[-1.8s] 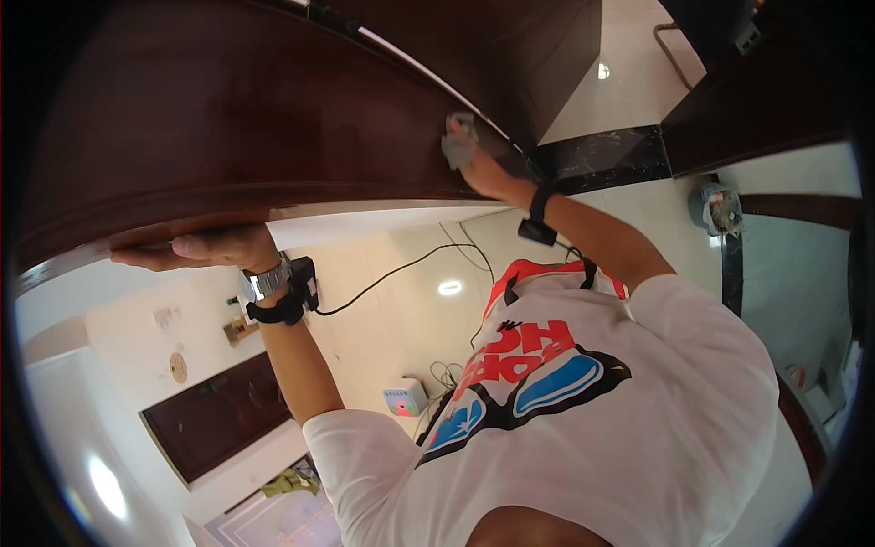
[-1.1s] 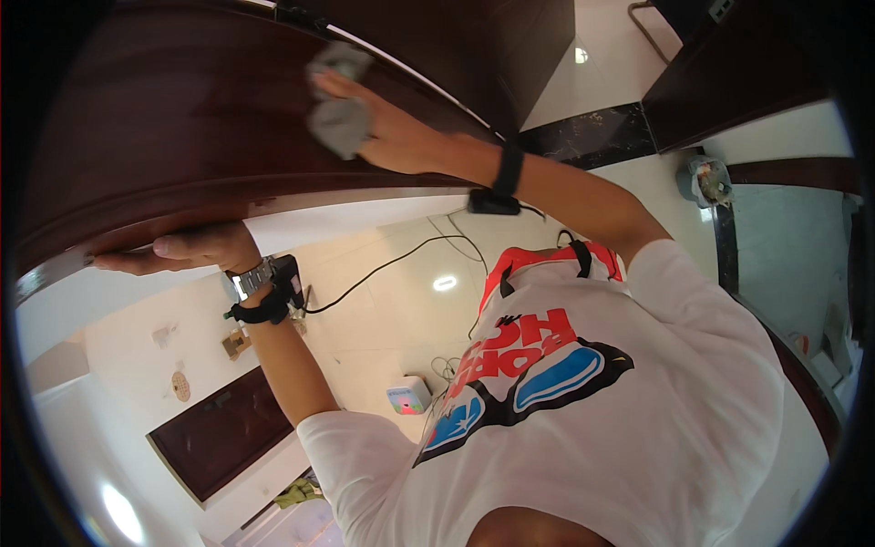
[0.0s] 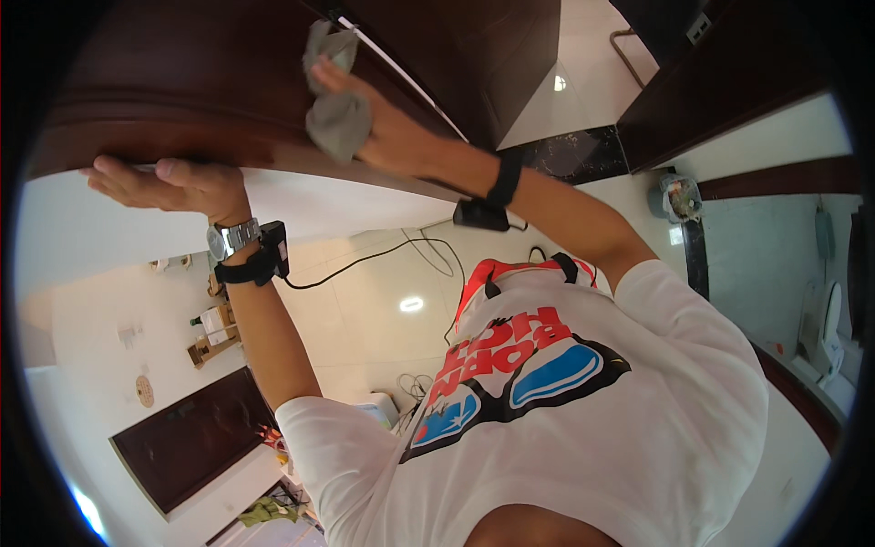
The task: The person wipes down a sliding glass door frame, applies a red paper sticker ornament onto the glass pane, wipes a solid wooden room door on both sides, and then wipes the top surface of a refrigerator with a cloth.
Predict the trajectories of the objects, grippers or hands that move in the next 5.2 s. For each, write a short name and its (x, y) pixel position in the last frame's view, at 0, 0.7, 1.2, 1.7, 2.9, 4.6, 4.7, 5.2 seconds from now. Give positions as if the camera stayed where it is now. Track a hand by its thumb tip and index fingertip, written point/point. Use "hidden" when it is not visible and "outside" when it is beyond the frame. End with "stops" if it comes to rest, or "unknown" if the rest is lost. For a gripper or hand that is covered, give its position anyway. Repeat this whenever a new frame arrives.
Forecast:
grey-green cleaning cloth: (335, 96) (438, 168) (443, 115) (393, 130) (313, 50) hidden hidden (445, 163)
left hand: (163, 173)/(104, 167) (148, 181)/(80, 192) (171, 159)/(81, 171) (164, 166)/(110, 156) (183, 154)/(128, 139) (177, 148)/(125, 133) (178, 144)/(125, 129) (182, 122)/(130, 98)
right hand: (332, 139)/(321, 79) (428, 182)/(430, 152) (438, 118)/(428, 117) (392, 138)/(373, 114) (307, 84)/(273, 44) unknown

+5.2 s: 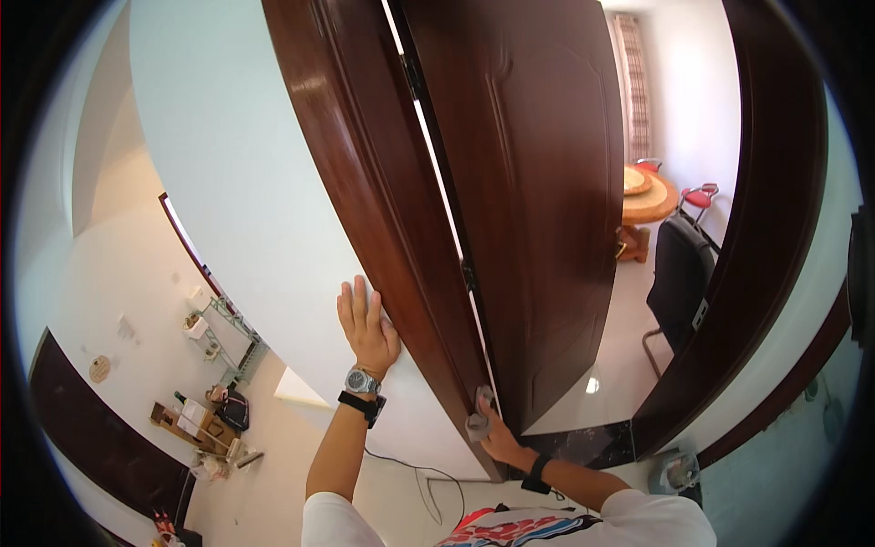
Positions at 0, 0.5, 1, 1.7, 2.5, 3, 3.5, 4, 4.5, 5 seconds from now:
grey-green cleaning cloth: (480, 416) (423, 253) (375, 18) (382, 174) (318, 175) (354, 227) (387, 273) (412, 296) hidden hidden
left hand: (383, 316)/(377, 285) (371, 320)/(368, 289) (367, 322)/(367, 294) (369, 315)/(368, 285) (361, 316)/(356, 283) (368, 318)/(364, 288) (371, 318)/(365, 288) (375, 322)/(377, 293) (370, 330)/(367, 302) (378, 330)/(372, 306)
right hand: (480, 421)/(483, 393) (413, 278)/(417, 217) (365, 35)/(360, 33) (371, 201)/(379, 126) (320, 155)/(312, 107) unknown

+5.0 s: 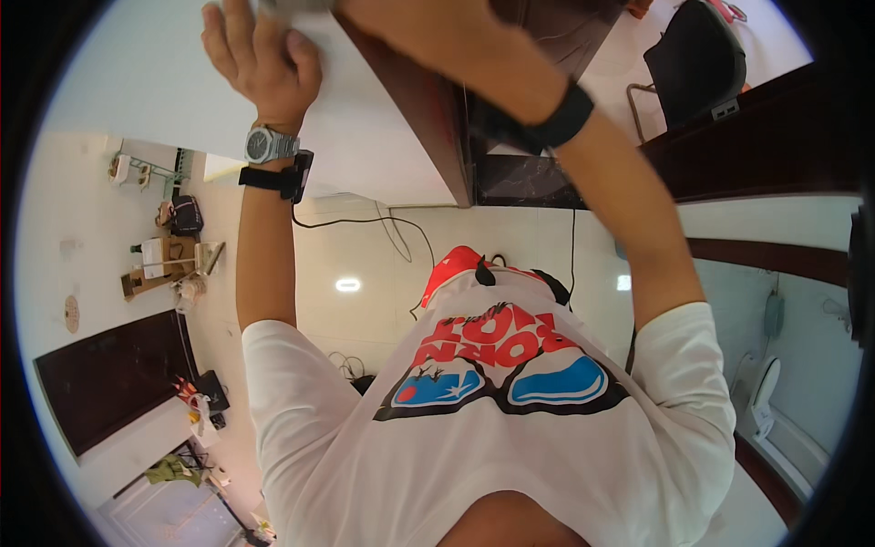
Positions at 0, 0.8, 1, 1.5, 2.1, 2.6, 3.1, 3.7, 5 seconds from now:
grey-green cleaning cloth: hidden (496, 184) (502, 134) (484, 74) (495, 251) (500, 346) (461, 252) (468, 293) (315, 242)
left hand: (296, 25)/outside outside (313, 2)/outside (314, 44)/outside (325, 86)/(343, 59) (366, 280)/(372, 278) (378, 249)/(382, 242) (394, 296)/(397, 291) (311, 240)/(314, 223)

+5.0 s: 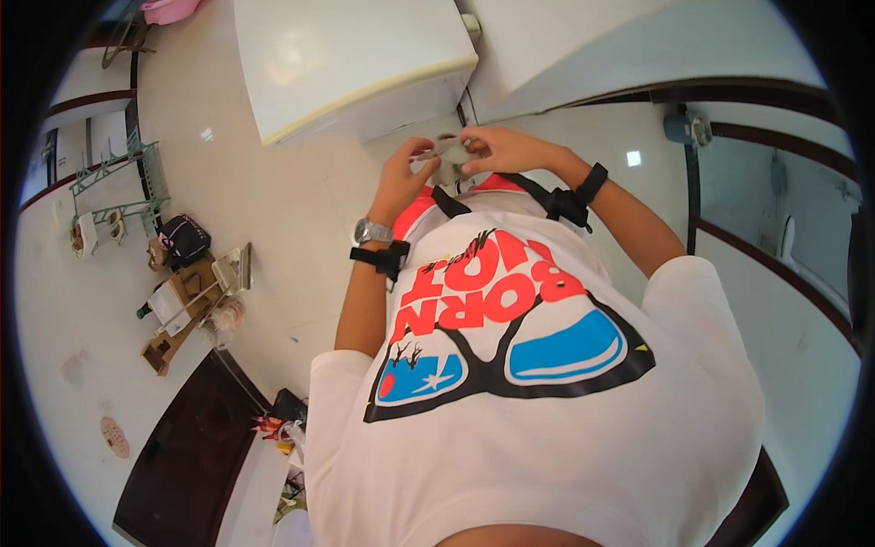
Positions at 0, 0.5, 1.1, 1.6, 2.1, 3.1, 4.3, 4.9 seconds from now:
grey-green cleaning cloth: (448, 157) (457, 157) (484, 178) (479, 64) (492, 28) (436, 85) outside outside
left hand: (436, 156)/(429, 133) (436, 156)/(434, 152) (464, 159)/(459, 158) (398, 50)/(405, 36) (403, 196)/(408, 189) (470, 85)/(456, 45) outside outside
right hand: (466, 165)/(462, 140) (480, 156)/(476, 145) (517, 183)/(522, 178) (491, 39)/(499, 18) (495, 44)/(506, 16) (571, 55)/(584, 31) (584, 101)/(605, 77) (580, 68)/(599, 45)

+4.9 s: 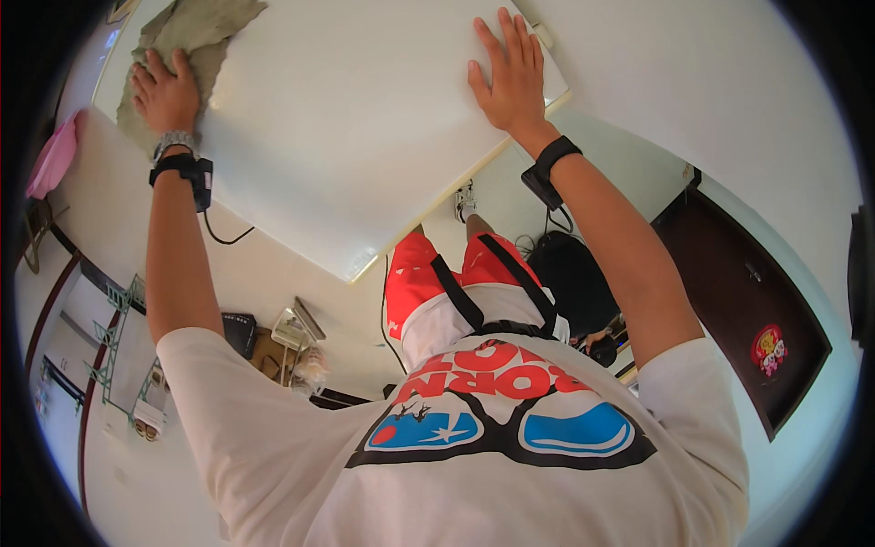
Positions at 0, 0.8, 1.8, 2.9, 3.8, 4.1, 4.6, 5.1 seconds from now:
grey-green cleaning cloth: (185, 66) (292, 153) outside (285, 127) (312, 128) (312, 128) (312, 128) (301, 126)
left hand: (182, 51)/(149, 47) (307, 137)/(267, 115) unknown
right hand: (473, 62)/(479, 20) (350, 54)/(354, 12) (541, 90)/(559, 37) (355, 52)/(362, 8) unknown

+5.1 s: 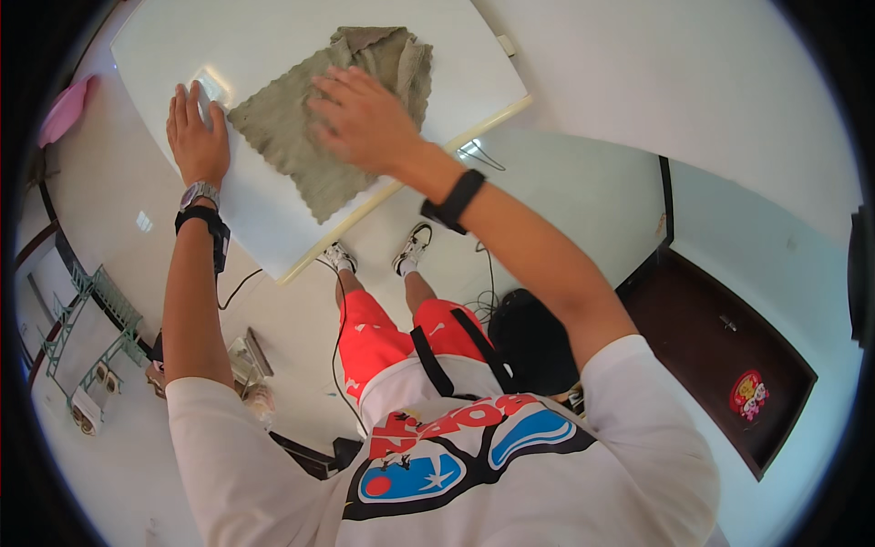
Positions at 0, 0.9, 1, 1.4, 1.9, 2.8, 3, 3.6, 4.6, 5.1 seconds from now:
grey-green cleaning cloth: (335, 116) (423, 26) (417, 17) outside outside hidden hidden (400, 90) (301, 183) (447, 78)
left hand: (213, 99)/(198, 77) (211, 96)/(197, 70) (210, 95)/(196, 69) (211, 90)/(195, 60) (229, 98)/(205, 74) (225, 93)/(209, 71) (217, 87)/(206, 64) (185, 100)/(172, 79) (193, 103)/(175, 83) (197, 96)/(182, 73)
right hand: (321, 121)/(314, 97) (386, 29)/outside (383, 17)/outside outside outside outside outside (400, 127)/(378, 79) (292, 235)/(255, 244) (453, 90)/(426, 55)

